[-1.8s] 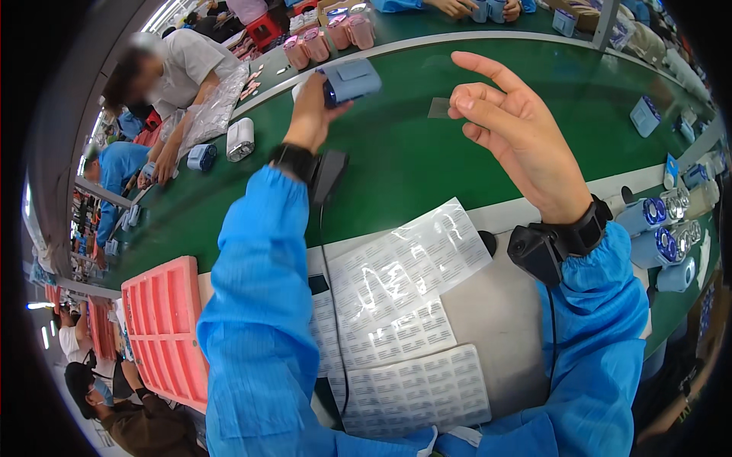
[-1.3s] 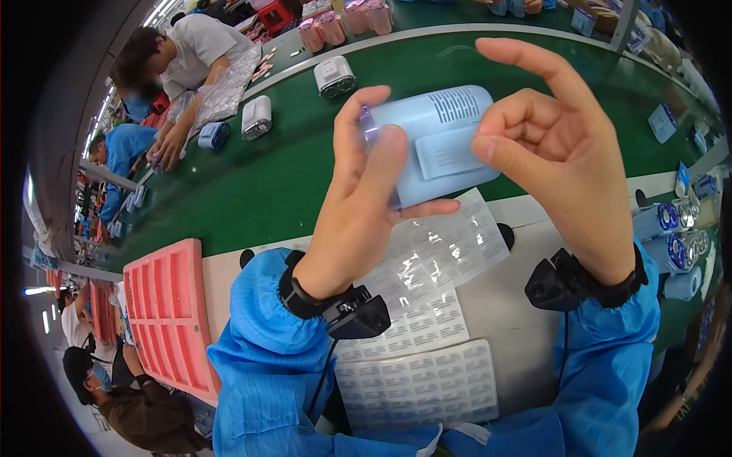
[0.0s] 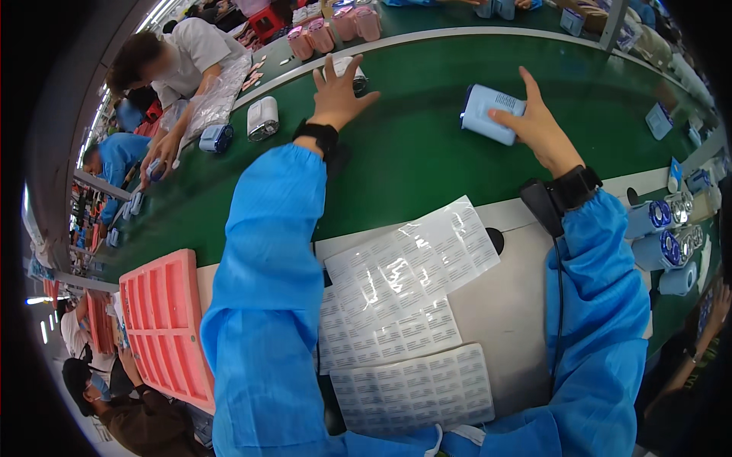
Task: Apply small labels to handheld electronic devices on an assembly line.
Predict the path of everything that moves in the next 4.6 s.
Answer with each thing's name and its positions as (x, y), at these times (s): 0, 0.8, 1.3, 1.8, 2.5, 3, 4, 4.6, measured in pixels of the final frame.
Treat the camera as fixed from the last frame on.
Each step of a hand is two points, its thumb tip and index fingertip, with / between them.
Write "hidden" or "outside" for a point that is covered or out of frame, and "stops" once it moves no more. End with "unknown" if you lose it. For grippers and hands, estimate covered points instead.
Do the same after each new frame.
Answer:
light blue handheld device: (494, 114) (556, 108) stops
white handheld device: (349, 75) (391, 133) (418, 116) (413, 104) stops
white handheld device: (262, 119) (262, 119) (262, 119) (280, 97) (400, 192) (373, 185) (386, 174) (444, 167)
small clear label: hidden hidden (481, 123) (477, 129) (437, 200) (427, 203) (425, 197) (449, 170)
left hand: (373, 90)/(350, 54) (331, 115)/(353, 90) (399, 94)/(411, 106) (295, 103)/(275, 87) (382, 188)/(387, 141) (426, 227)/(368, 138) (419, 209)/(368, 140) (406, 230)/(388, 178)
right hand: (490, 113)/(515, 73) (476, 145)/(465, 135) (519, 119)/(512, 104) (508, 127)/(503, 111) (468, 206)/(466, 189) (462, 202)/(459, 190) (455, 202)/(447, 192) (450, 168)/(444, 135)

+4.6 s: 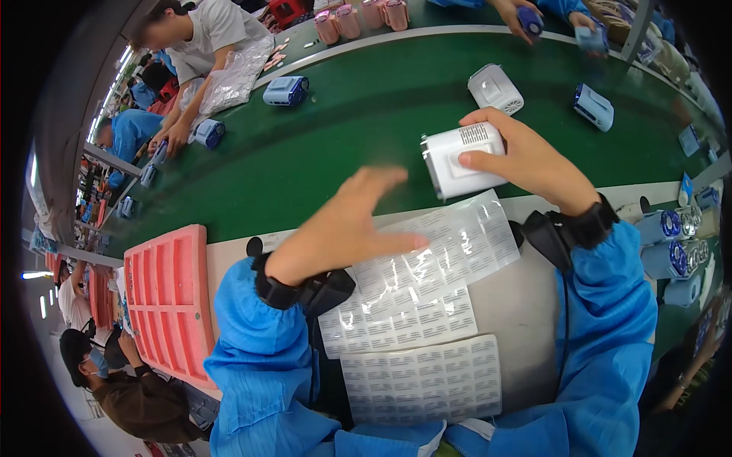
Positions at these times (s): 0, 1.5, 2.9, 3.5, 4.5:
white handheld device: (463, 160) (562, 101) stops
light blue handheld device: (286, 91) (286, 91) (325, 69) (301, 93) (304, 184)
glossy label sheet: (435, 251) (370, 217) (411, 218) stops
small clear label: (467, 163) (465, 117) hidden hidden hidden
small clear label: hidden hidden (423, 88) (423, 128) (369, 207)
small clear label: hidden hidden (457, 8) (445, 2) (409, 65)
left hand: (416, 225)/(400, 167) (348, 198)/(342, 194) (360, 82)/(354, 45) (273, 95)/(298, 83) (358, 229)/(298, 130)
right hand: (468, 162)/(463, 126) (372, 174)/(349, 130) (471, 84)/(471, 32) (458, 118)/(465, 27) (413, 201)/(445, 36)

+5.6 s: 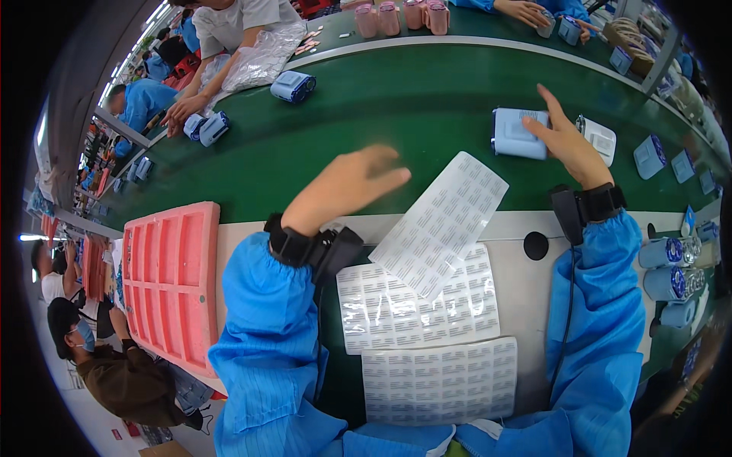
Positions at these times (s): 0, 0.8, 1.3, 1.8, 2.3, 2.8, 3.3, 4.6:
light blue handheld device: (520, 134) (585, 144) stops
light blue handheld device: (293, 86) (283, 96) (457, 161) (453, 178) (435, 172) (429, 163) (506, 124) (572, 135)
glossy label sheet: (439, 224) (439, 224) (439, 224) (439, 224) (439, 224) (439, 224) (439, 222) (446, 198)
small clear label: hidden (501, 76) (489, 178) (483, 207) (471, 206) (462, 186) hidden hidden
left hand: (406, 177)/(391, 151) (282, 80)/(277, 81) (418, 136)/(411, 96) (475, 229)/(413, 116) (452, 213)/(393, 120) (446, 192)/(391, 120) (411, 235)/(402, 206) (389, 184)/(387, 138)
right hand: (522, 137)/(529, 95) (517, 105)/(521, 73) (530, 194)/(542, 193) (504, 224)/(524, 221) (486, 218)/(505, 219) (502, 153)/(516, 114) (510, 109)/(524, 85) (462, 160)/(464, 151)

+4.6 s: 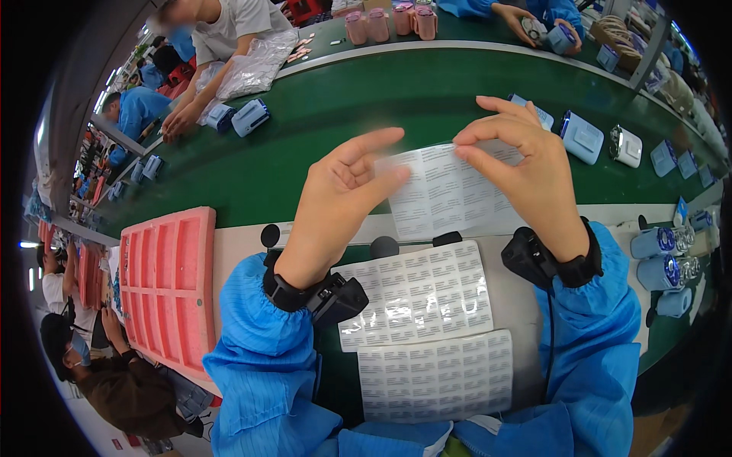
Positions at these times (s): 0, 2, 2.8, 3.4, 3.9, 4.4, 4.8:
light blue handheld device: (250, 117) (278, 99) (369, 142) (73, 216) (222, 187) (415, 167) (412, 193)
glossy label sheet: (452, 192) (428, 233) stops
small clear label: hidden (488, 119) hidden hidden hidden (514, 164) (442, 206)
small clear label: hidden hidden hidden hidden hidden (542, 68) (459, 106)
left hand: (402, 175)/(398, 134) (284, 108)/(270, 99) (340, 150)/(357, 143) (73, 228)/(77, 206) (192, 222)/(211, 157) (380, 158)/(401, 144) (412, 189)/(401, 154)
right hand: (468, 152)/(470, 144) (525, 124)/(548, 48) (464, 149)/(476, 75) unknown

